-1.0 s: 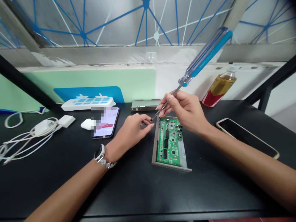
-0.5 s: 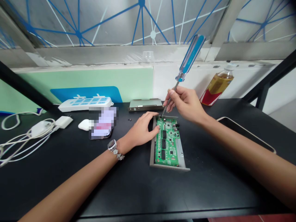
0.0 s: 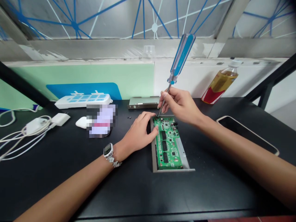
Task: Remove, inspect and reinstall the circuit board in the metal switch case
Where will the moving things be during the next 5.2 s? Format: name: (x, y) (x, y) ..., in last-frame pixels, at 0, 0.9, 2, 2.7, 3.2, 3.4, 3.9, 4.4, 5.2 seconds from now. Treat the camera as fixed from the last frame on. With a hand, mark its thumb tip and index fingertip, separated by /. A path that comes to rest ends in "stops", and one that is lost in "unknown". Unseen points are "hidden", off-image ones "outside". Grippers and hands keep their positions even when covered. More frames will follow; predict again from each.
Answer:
blue-handled screwdriver: (173, 78) (163, 76) (161, 77) (161, 78) (159, 78) (160, 77) (159, 78) (163, 78) (159, 77)
left hand: (157, 127)/(158, 117) (157, 127)/(158, 117) (157, 127)/(158, 117) (157, 127)/(158, 117) (157, 127)/(158, 116) (157, 127)/(158, 116) (157, 128)/(158, 117) (157, 128)/(158, 116) (160, 113)/(158, 114)
right hand: (160, 94)/(161, 104) (154, 99)/(155, 100) (153, 103)/(156, 102) (153, 105)/(156, 104) (153, 104)/(157, 103) (153, 104)/(158, 102) (153, 105)/(156, 103) (153, 104)/(161, 103) (152, 104)/(159, 103)

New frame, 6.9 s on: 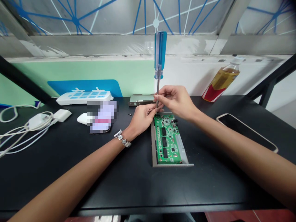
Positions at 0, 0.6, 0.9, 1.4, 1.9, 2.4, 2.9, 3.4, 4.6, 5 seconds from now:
blue-handled screwdriver: (159, 75) (159, 75) (159, 75) (170, 74) (180, 72) (185, 71) (192, 72) (190, 73) (194, 65) (180, 72)
small black screw: (131, 115) (131, 115) (131, 115) (131, 114) (131, 114) (137, 107) (148, 105) (147, 105) (170, 112) (165, 113)
left hand: (161, 108)/(166, 109) (162, 107)/(164, 111) (162, 108)/(165, 111) (152, 110)/(156, 106) (133, 114)/(131, 113) (139, 109)/(135, 110) (148, 105)/(147, 108) (146, 104)/(146, 107) (149, 120)/(155, 113) (149, 119)/(153, 115)
right hand: (152, 97)/(158, 101) (151, 96)/(160, 100) (152, 95)/(160, 100) (156, 88)/(159, 96) (164, 81)/(163, 92) (167, 78)/(166, 91) (176, 73)/(171, 86) (173, 77)/(168, 87) (178, 76)/(178, 89) (168, 83)/(169, 94)

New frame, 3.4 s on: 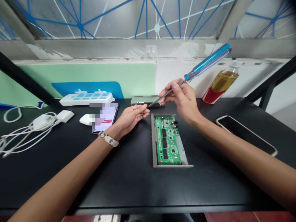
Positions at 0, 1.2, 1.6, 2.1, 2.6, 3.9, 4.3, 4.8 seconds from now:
blue-handled screwdriver: (190, 76) (193, 69) (180, 75) (175, 78) (169, 76) (166, 77) stops
small black screw: (148, 107) (170, 114) (165, 115) (164, 116) hidden hidden hidden hidden
left hand: (147, 106)/(147, 108) (149, 122)/(155, 115) (150, 120)/(153, 117) (153, 119)/(155, 116) (166, 110)/(167, 113) (166, 109)/(168, 110) stops
right hand: (173, 80)/(168, 90) (178, 79)/(178, 92) (169, 86)/(169, 97) (164, 88)/(167, 98) (160, 97)/(161, 99) (160, 102)/(165, 102) (159, 103)/(164, 103) (159, 105)/(162, 103)

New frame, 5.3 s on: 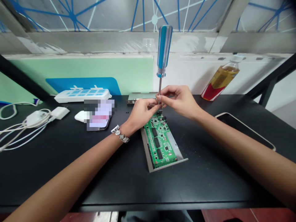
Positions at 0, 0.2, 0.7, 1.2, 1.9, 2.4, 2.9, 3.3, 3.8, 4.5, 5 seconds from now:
blue-handled screwdriver: hidden hidden hidden hidden hidden hidden hidden hidden hidden (193, 35) (192, 110)
left hand: (163, 105)/(166, 106) (164, 106)/(166, 105) (162, 106)/(166, 106) (163, 106)/(165, 107) (162, 105)/(163, 109) (163, 107)/(164, 108) (161, 107)/(164, 108) (161, 107)/(164, 109) (163, 108)/(165, 111) (162, 112)/(162, 110) (150, 123)/(140, 119)
right hand: (155, 100)/(158, 100) (154, 101)/(158, 99) (155, 99)/(159, 99) (155, 99)/(162, 100) (154, 96)/(164, 99) (160, 75)/(160, 80) (153, 76)/(157, 78) (153, 78)/(166, 82) (154, 76)/(167, 82) (188, 41)/(183, 54) (178, 111)/(182, 115)

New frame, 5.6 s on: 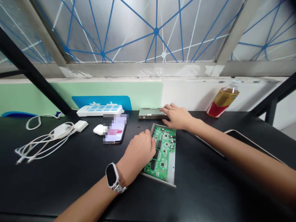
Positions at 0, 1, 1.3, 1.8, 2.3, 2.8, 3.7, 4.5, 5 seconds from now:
blue-handled screwdriver: (203, 141) (203, 141) (203, 141) (203, 141) (203, 141) (203, 141) (203, 141) (203, 141) (188, 129)
metal switch case with green circuit board: (161, 154) (167, 137) (166, 139) (167, 139) (169, 139) (173, 140) (174, 136) (172, 143) (173, 144)
gray metal case cover: (153, 113) (193, 127) (184, 136) (182, 136) (181, 137) (181, 138) (176, 137) (175, 151) (176, 154)
left hand: (153, 138)/(151, 141) (158, 124)/(150, 121) (161, 126)/(153, 123) (162, 126)/(154, 123) (164, 127)/(157, 124) (167, 129)/(159, 123) (141, 115)/(166, 116) (165, 163)/(162, 126) (171, 164)/(164, 129)
right hand: (164, 119)/(161, 111) (196, 119)/(186, 123) (187, 129)/(177, 131) (187, 131)/(178, 131) (186, 131)/(177, 131) (185, 133)/(176, 129) (187, 154)/(186, 134) (195, 142)/(188, 130) (199, 137)/(202, 138)

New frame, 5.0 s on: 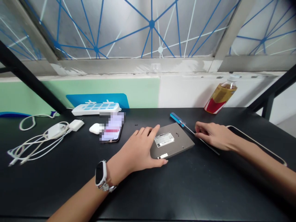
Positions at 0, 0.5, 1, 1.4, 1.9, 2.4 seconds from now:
blue-handled screwdriver: (185, 126) (185, 88) (147, 102) (174, 103) (203, 108) (199, 110)
small black screw: (136, 125) (136, 125) (136, 126) (150, 120) (158, 127) (159, 128)
left hand: (167, 162)/(161, 127) (171, 162)/(161, 128) (173, 165)/(162, 131) (153, 130)/(150, 128) (155, 131)/(157, 133) (156, 131)/(159, 132)
right hand: (196, 133)/(199, 135) (174, 95)/(177, 108) (142, 106)/(145, 116) (167, 101)/(165, 112) (181, 108)/(177, 119) (181, 108)/(178, 119)

